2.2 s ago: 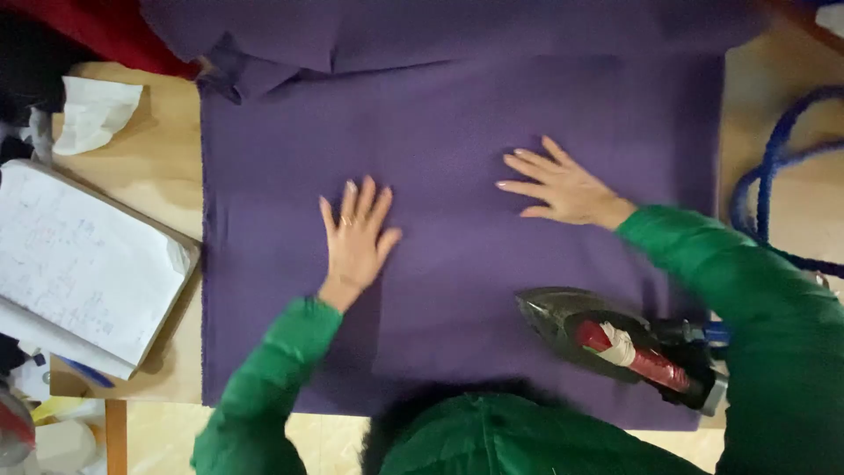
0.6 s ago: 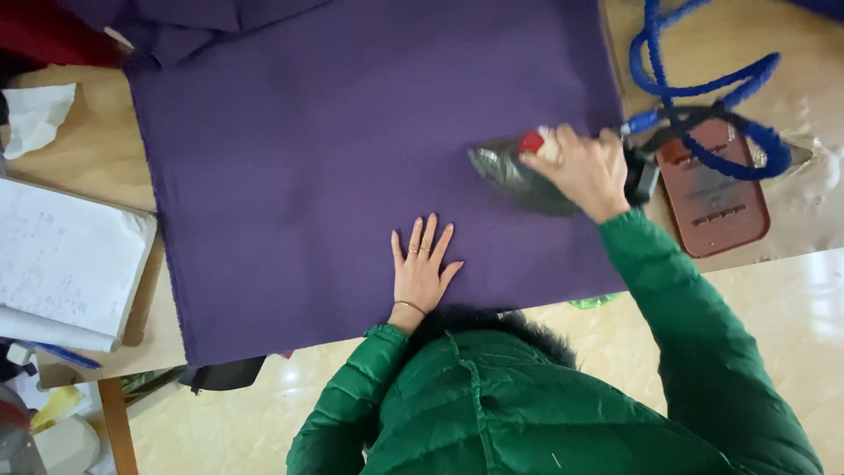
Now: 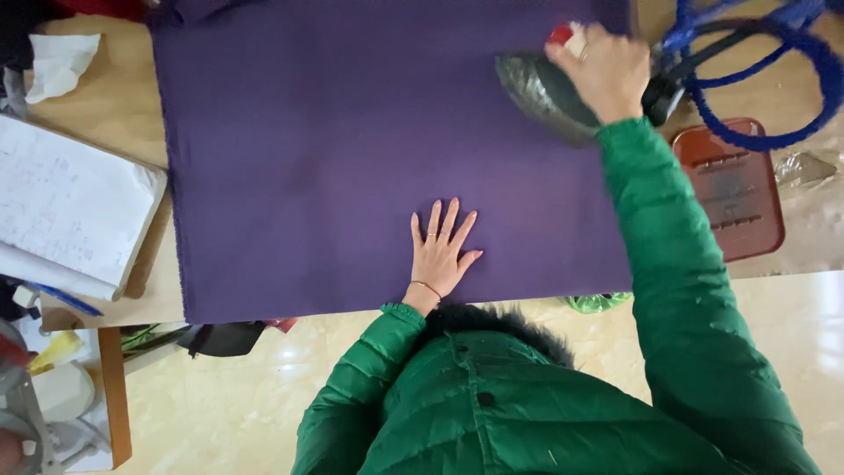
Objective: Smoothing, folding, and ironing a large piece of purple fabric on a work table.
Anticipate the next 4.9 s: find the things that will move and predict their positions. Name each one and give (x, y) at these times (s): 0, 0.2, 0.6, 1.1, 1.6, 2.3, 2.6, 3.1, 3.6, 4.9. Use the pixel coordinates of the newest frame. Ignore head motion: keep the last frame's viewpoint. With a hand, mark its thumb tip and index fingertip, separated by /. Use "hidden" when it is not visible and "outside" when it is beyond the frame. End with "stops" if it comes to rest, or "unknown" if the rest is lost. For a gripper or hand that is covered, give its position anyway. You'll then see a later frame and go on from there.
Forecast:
steam iron with red handle: (587, 82) (570, 139) (551, 172) (549, 74) (556, 184) (574, 153) (571, 143) (557, 189) (582, 91) (547, 214)
large purple fabric: (396, 125) (396, 125) (396, 125) (396, 125) (396, 125) (396, 125) (396, 125) (396, 125) (396, 125) (411, 139)
left hand: (480, 250)/(474, 213) (479, 253)/(472, 214) (478, 259)/(472, 219) (478, 262)/(476, 224) (467, 301)/(466, 265) (405, 197)/(378, 167) (462, 255)/(458, 218) (337, 201)/(308, 173) (227, 220)/(192, 206) (298, 94)/(272, 68)
right hand: (545, 45)/(592, 53) (529, 112)/(576, 112) (512, 156)/(550, 152) (506, 39)/(553, 41) (522, 172)/(561, 165) (535, 136)/(578, 129) (534, 120)/(575, 115) (521, 176)/(561, 168) (543, 57)/(589, 55) outside

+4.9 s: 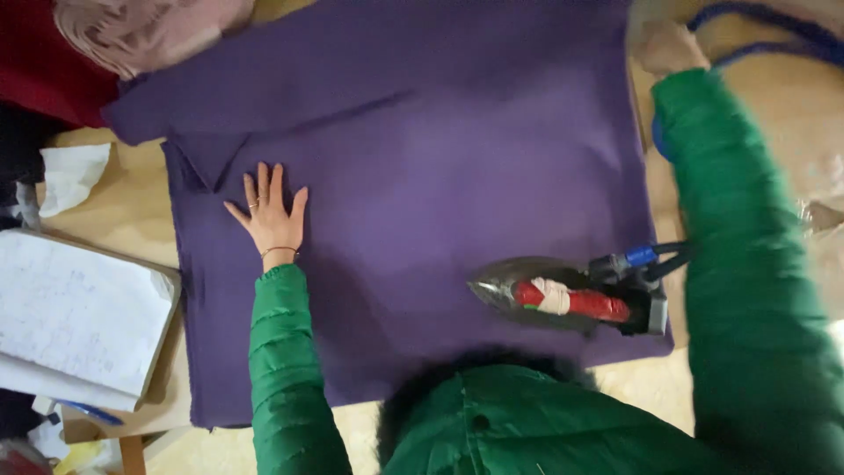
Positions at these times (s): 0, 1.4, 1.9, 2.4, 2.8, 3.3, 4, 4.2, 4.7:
large purple fabric: (415, 205) (413, 206) (413, 201) (410, 205) (412, 205) (413, 204) (410, 188) (416, 190) (417, 189)
left hand: (305, 190)/(277, 166) (301, 183)/(273, 160) (330, 192)/(301, 166) (393, 212)/(380, 176) (394, 209)/(371, 172) (398, 222)/(366, 180) (402, 230)/(377, 184) stops
right hand: (637, 47)/(641, 40) (573, 87)/(552, 78) (600, 82)/(619, 66) (586, 84)/(600, 61) (613, 57)/(617, 52) (562, 99)/(572, 79) (491, 74)/(486, 73) (492, 87)/(486, 83) (535, 167)/(524, 156)

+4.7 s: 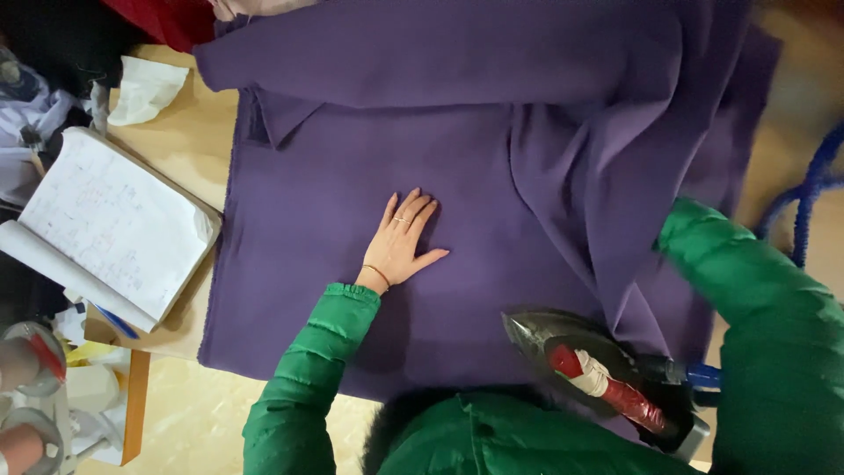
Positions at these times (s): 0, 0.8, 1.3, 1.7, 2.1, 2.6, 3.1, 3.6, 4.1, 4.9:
steam iron with red handle: (601, 375) (601, 375) (601, 375) (601, 375) (601, 375) (601, 375) (601, 375) (601, 375) (604, 369) (662, 208)
left hand: (449, 254)/(436, 202) (450, 244)/(442, 193) (433, 194)/(424, 151) (480, 221)/(476, 169) (483, 219)/(481, 169) (461, 209)/(449, 165) (385, 183)/(380, 149) (383, 299)/(360, 264) (452, 339)/(429, 300) (515, 374)/(522, 339)
right hand: (613, 233)/(604, 215) (622, 166)/(607, 149) (657, 173)/(640, 159) (755, 84)/(728, 105) (777, 73)/(782, 75) (698, 87)/(754, 64) (643, 148)/(658, 110) (639, 263)/(644, 239) (565, 349)/(604, 339) (651, 142)/(682, 153)

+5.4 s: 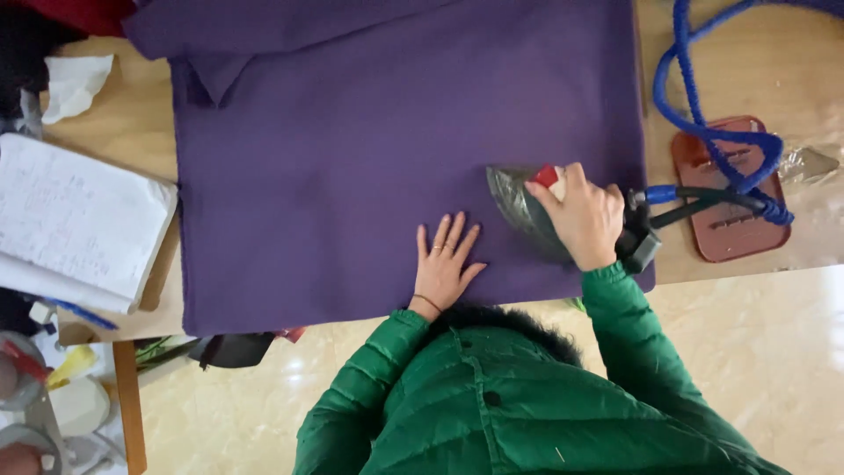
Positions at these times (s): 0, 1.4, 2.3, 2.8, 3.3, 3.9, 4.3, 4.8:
steam iron with red handle: (567, 215) (552, 172) (427, 94) (428, 119) stops
open notebook: (72, 222) (72, 222) (72, 222) (52, 229) (50, 249) (66, 243) (62, 243) (48, 221)
blue pen: (83, 314) (83, 314) (83, 314) (83, 314) (83, 314) (83, 314) (68, 343) (67, 333)
left hand: (484, 262)/(477, 225) (355, 257)/(316, 243) (217, 269)/(180, 259) (163, 256)/(133, 232) (107, 310)/(60, 332) (128, 293)/(125, 307) (120, 285)/(112, 301) (71, 280)/(35, 287)
right hand: (528, 183)/(567, 181) (511, 162)/(547, 142) (371, 68)/(413, 50) (379, 91)/(422, 79) stops

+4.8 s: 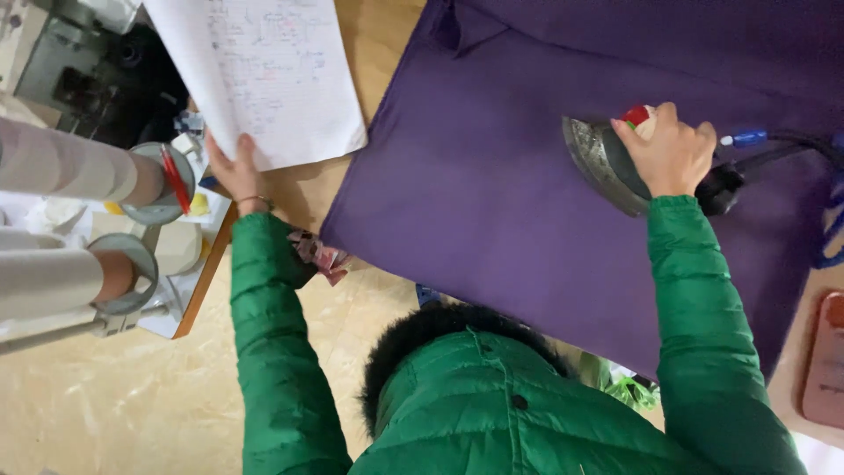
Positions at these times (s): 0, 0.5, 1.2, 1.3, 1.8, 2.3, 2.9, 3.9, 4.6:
steam iron with red handle: (649, 162) (650, 164) (637, 159) (622, 178) (588, 180) (589, 125) (484, 189) (448, 194) (462, 114)
open notebook: (264, 73) (247, 64) (253, 70) stops
left hand: (243, 134)/(211, 123) (225, 122)/(184, 111) (384, 155)/(363, 128) (388, 157)/(363, 133) (456, 204)/(442, 170) (405, 158)/(385, 130) (381, 197)/(359, 176) (357, 211)/(331, 194) (360, 209)/(333, 193)
right hand: (613, 121)/(660, 124) (616, 117)/(660, 127) (602, 116)/(646, 122) (585, 145)/(627, 143) (546, 157)/(586, 152) (544, 90)/(585, 84) (429, 179)/(467, 168) (395, 192)/(425, 161) (409, 93)/(445, 78)

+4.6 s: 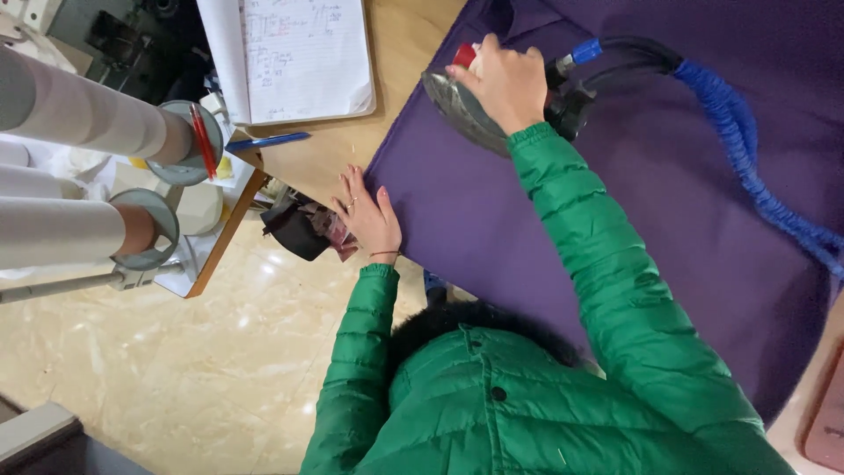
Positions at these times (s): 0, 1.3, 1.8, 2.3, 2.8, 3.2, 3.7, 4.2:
steam iron with red handle: (501, 100) (493, 122) (526, 91) (560, 247) (612, 140) (623, 106) stops
left hand: (382, 188)/(356, 167) (439, 201)/(408, 171) (440, 200)/(406, 170) (448, 196)/(420, 167) (469, 197)/(447, 164) stops
right hand: (448, 72)/(488, 59) (438, 86)/(484, 74) (476, 48)/(520, 47) (506, 237)/(544, 226) (568, 102)/(611, 104) (579, 59)/(629, 64) stops

